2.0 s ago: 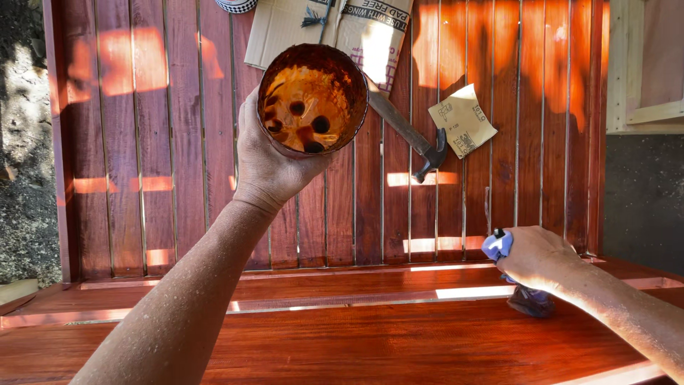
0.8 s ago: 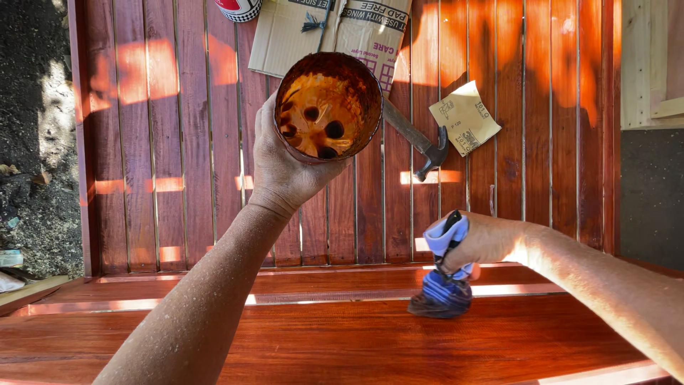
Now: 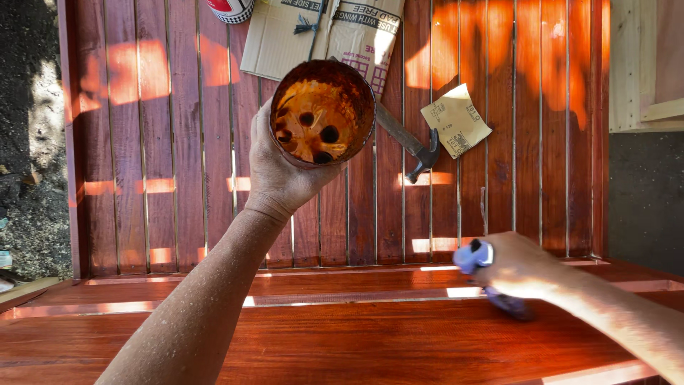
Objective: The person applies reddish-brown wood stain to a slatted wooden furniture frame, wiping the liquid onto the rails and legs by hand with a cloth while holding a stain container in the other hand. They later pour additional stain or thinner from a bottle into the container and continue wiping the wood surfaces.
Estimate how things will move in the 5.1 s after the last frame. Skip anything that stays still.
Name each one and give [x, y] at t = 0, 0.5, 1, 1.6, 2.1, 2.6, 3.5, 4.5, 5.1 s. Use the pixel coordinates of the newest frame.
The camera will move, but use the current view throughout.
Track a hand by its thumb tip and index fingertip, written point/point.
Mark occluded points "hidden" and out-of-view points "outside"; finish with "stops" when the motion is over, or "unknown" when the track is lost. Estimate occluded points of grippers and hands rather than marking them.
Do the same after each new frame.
round plastic stain container: [322, 113] [317, 107] [346, 109] [359, 159] [336, 244] [329, 283] [358, 272] [526, 301] [508, 309]
brush wrapped in blue striped cloth: [489, 280] [410, 297] [552, 302] [475, 294] [406, 378] outside outside outside outside
left hand: [344, 162]/[285, 94] [341, 155]/[282, 89] [367, 155]/[309, 84] [381, 206]/[313, 124] [338, 270]/[288, 170] [334, 311]/[311, 231] [368, 306]/[300, 226] [521, 332]/[507, 259] [517, 341]/[491, 269]
right hand: [474, 281]/[468, 261] [407, 272]/[413, 272] [545, 286]/[557, 282] [467, 299]/[473, 291] outside outside/[312, 383] outside [680, 330]/outside outside

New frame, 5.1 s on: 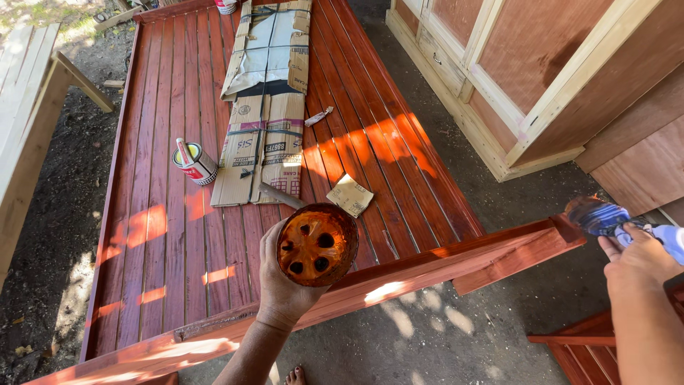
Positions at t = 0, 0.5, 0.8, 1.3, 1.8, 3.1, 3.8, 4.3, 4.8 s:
round plastic stain container: [316, 245] [294, 242] [255, 247] [149, 272] [150, 270] [154, 270] [161, 269] [180, 269] [206, 236]
brush wrapped in blue striped cloth: [620, 226] [518, 235] [422, 248] [255, 292] [333, 286] [326, 250] [360, 263] [372, 282] [395, 275]
left hand: [340, 269]/[290, 222] [319, 264]/[269, 221] [279, 270]/[230, 225] [184, 294]/[126, 254] [184, 292]/[130, 257] [189, 292]/[132, 258] [196, 296]/[138, 262] [215, 295]/[161, 258] [239, 263]/[188, 226]
right hand: [624, 217]/[640, 219] [520, 225]/[525, 222] [423, 239]/[429, 231] [251, 282]/[258, 272] [337, 284]/[344, 280] [313, 261]/[318, 243] [361, 262]/[370, 252] [365, 288]/[367, 273] [395, 274]/[404, 275]

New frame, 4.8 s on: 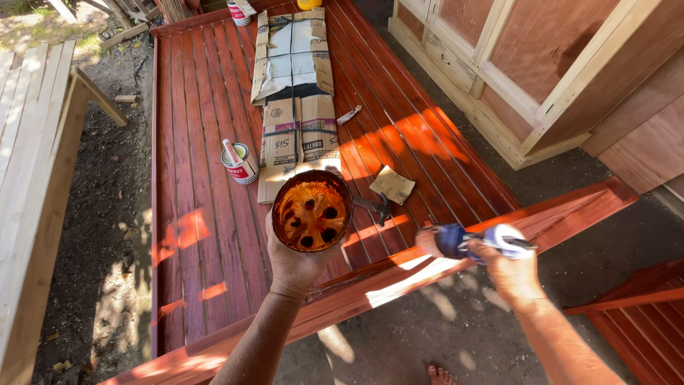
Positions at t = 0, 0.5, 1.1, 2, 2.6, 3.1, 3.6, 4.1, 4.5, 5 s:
round plastic stain container: [312, 212] [385, 193] [382, 190] [265, 229] [162, 275] [222, 291] [241, 291] [256, 289] [216, 289] [176, 307]
brush wrapped in blue striped cloth: [472, 243] [586, 205] [569, 208] [413, 209] [265, 266] [312, 239] [261, 320] [277, 310] [289, 254] [396, 306]
left hand: [343, 236]/[295, 203] [419, 213]/[367, 188] [420, 209]/[369, 185] [305, 246]/[251, 228] [209, 284]/[156, 272] [242, 303]/[172, 273] [262, 309]/[197, 272] [277, 306]/[222, 267] [228, 306]/[178, 265] [191, 333]/[138, 281]
right hand: [472, 242]/[482, 242] [585, 203]/[599, 196] [560, 209]/[568, 205] [409, 216]/[410, 205] [256, 270]/[262, 258] [311, 255]/[310, 234] [259, 341]/[245, 329] [272, 326]/[257, 313] [297, 258]/[296, 241] [407, 309]/[415, 299]

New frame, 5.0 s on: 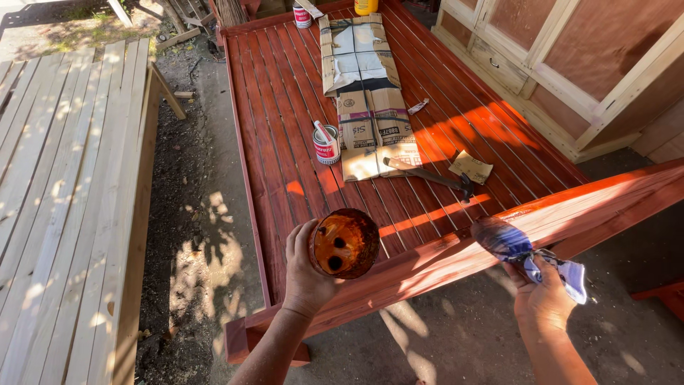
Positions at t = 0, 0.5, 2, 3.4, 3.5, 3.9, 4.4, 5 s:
round plastic stain container: [344, 244] [374, 227] [398, 217] [384, 218] [384, 217] [361, 212] [337, 223] [342, 234]
brush wrapped in blue striped cloth: [526, 257] [512, 253] [522, 245] [541, 212] [513, 231] [493, 246] [502, 242] [502, 223]
left hand: [356, 268]/[312, 220] [385, 255]/[342, 204] [409, 245]/[366, 196] [397, 245]/[352, 198] [397, 245]/[352, 197] [373, 239]/[330, 188] [350, 255]/[303, 201] [358, 262]/[311, 211]
right hand: [541, 257]/[545, 251] [518, 251]/[529, 248] [524, 258]/[523, 247] [532, 220]/[540, 214] [504, 232]/[510, 228] [482, 248]/[490, 244] [496, 246]/[503, 240] [499, 233]/[504, 219]

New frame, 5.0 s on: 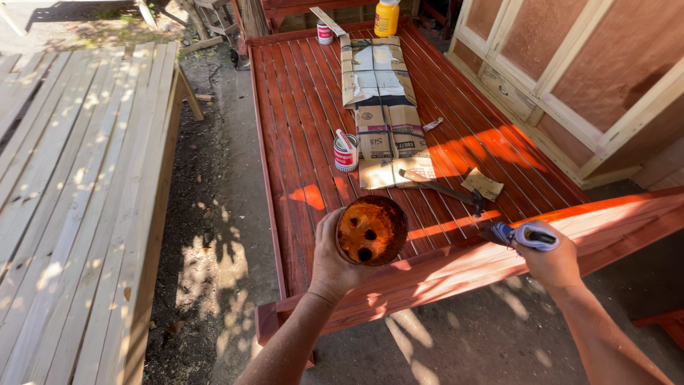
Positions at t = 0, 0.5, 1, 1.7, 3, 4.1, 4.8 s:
round plastic stain container: [371, 231] [379, 253] [376, 256] [357, 259] [273, 265] [278, 264] [293, 257]
brush wrapped in blue striped cloth: [516, 235] [515, 235] [394, 287] [490, 256] [362, 297] [413, 285] [330, 330]
left hand: [384, 259]/[344, 208] [378, 281]/[349, 218] [387, 292]/[362, 222] [359, 284]/[329, 228] [284, 290]/[237, 242] [288, 291]/[246, 240] [307, 284]/[259, 233]
right hand: [513, 244]/[518, 232] [512, 252]/[512, 234] [372, 308]/[379, 285] [510, 256]/[509, 252] [361, 300]/[367, 294] [412, 290]/[422, 285] [329, 362]/[324, 343]

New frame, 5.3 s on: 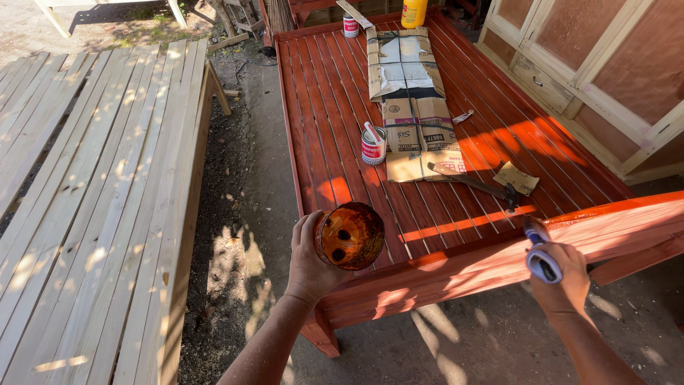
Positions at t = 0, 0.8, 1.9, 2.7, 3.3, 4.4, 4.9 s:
round plastic stain container: [349, 236] [298, 244] [255, 263] [250, 263] [255, 253] [251, 248] [280, 245]
brush wrapped in blue striped cloth: [540, 252] [356, 299] [333, 320] [346, 336] [351, 302] [351, 317] [351, 303]
left hand: [360, 263]/[321, 212] [307, 272]/[269, 222] [270, 290]/[221, 244] [268, 289]/[220, 242] [268, 280]/[225, 232] [263, 276]/[220, 227] [291, 272]/[254, 221]
right hand: [529, 256]/[535, 254] [352, 310]/[352, 300] [331, 340]/[329, 329] [340, 352]/[336, 339] [348, 306]/[352, 303] [347, 323]/[354, 319] [351, 306]/[358, 300]

